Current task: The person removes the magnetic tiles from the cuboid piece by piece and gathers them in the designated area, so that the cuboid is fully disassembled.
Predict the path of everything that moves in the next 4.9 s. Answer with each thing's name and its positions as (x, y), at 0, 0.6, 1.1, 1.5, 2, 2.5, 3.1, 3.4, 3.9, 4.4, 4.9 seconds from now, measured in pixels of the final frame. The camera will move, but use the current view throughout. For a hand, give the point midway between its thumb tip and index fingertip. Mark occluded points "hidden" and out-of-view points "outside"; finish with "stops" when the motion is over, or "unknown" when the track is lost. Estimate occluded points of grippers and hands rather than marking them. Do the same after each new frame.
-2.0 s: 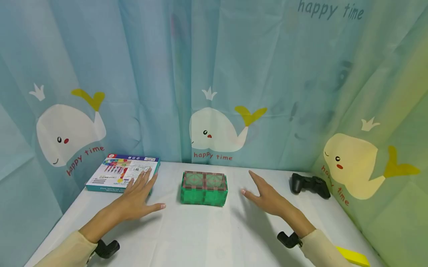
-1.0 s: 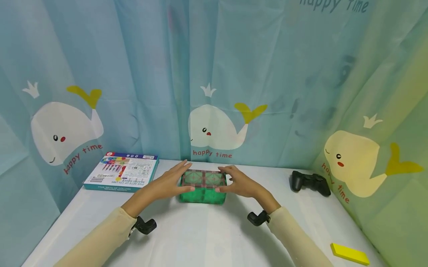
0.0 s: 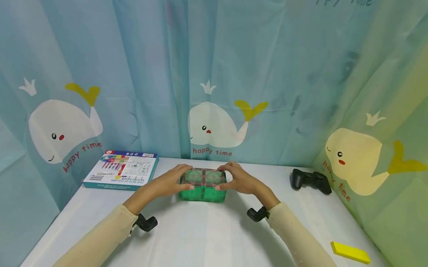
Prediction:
pink square magnetic tile: (215, 177) (217, 175) (249, 172) (279, 187) (287, 197) (287, 197) (285, 195) (287, 198) stops
right hand: (225, 178) (227, 175) (260, 174) (289, 188) (299, 198) (297, 200) (286, 196) (261, 184) (231, 176) (234, 178) (241, 183)

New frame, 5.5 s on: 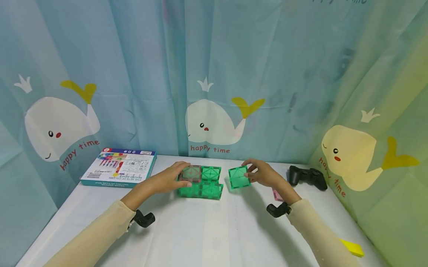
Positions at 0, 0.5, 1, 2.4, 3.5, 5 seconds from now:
green square magnetic tile: (239, 177) (259, 181) (261, 188) hidden (260, 191) (260, 191)
green square magnetic tile: (211, 191) (211, 191) (211, 191) (211, 191) (212, 192) (236, 186)
right hand: (252, 171) (272, 175) (274, 184) (237, 180) (222, 192) (246, 178)

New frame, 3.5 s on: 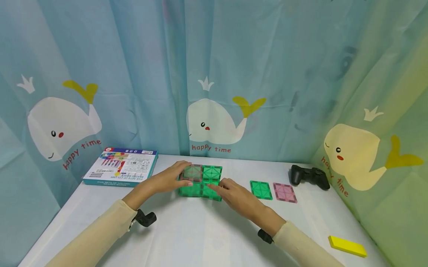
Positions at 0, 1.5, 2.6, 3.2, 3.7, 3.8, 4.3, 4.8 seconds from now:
green square magnetic tile: (213, 191) (237, 186) (236, 189) stops
right hand: (223, 191) (248, 178) (246, 182) (233, 165) (222, 171) (222, 171) (223, 173) (225, 173)

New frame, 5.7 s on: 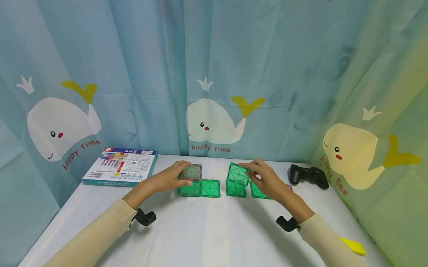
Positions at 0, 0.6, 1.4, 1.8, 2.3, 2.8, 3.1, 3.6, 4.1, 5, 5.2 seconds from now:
green square magnetic tile: (239, 174) (237, 207) (237, 211) stops
green square magnetic tile: (211, 188) (211, 188) (211, 188) (211, 188) (211, 188) (210, 188) (211, 188) (211, 187) (212, 188) (248, 184) (259, 195)
right hand: (251, 171) (249, 198) (248, 202) (248, 203) (239, 192) (220, 187) (219, 188) (221, 186) (223, 182) (260, 178) (270, 187)

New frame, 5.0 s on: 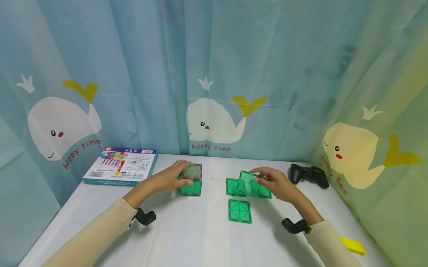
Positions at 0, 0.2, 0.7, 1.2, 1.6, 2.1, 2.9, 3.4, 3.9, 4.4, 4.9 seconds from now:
green square magnetic tile: (249, 183) (260, 194) (270, 214) stops
pink square magnetic tile: (192, 171) (192, 171) (192, 171) (192, 171) (192, 171) (192, 171) (192, 171) (192, 171) (192, 168) (206, 164) (256, 181)
right hand: (260, 177) (270, 187) (280, 204) (276, 208) (275, 205) (247, 181) (206, 164) (205, 164) (205, 163) (221, 158) (271, 175)

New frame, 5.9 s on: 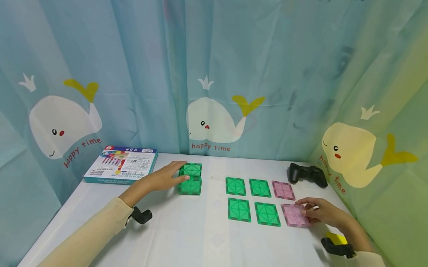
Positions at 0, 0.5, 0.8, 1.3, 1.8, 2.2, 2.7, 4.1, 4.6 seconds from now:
green square magnetic tile: (190, 188) (190, 188) (190, 188) (190, 188) (189, 187) (189, 187) (191, 186) (240, 239) (240, 240)
right hand: (308, 208) (305, 206) (283, 192) (212, 185) (200, 183) (201, 184) (205, 186) (250, 230) (242, 220)

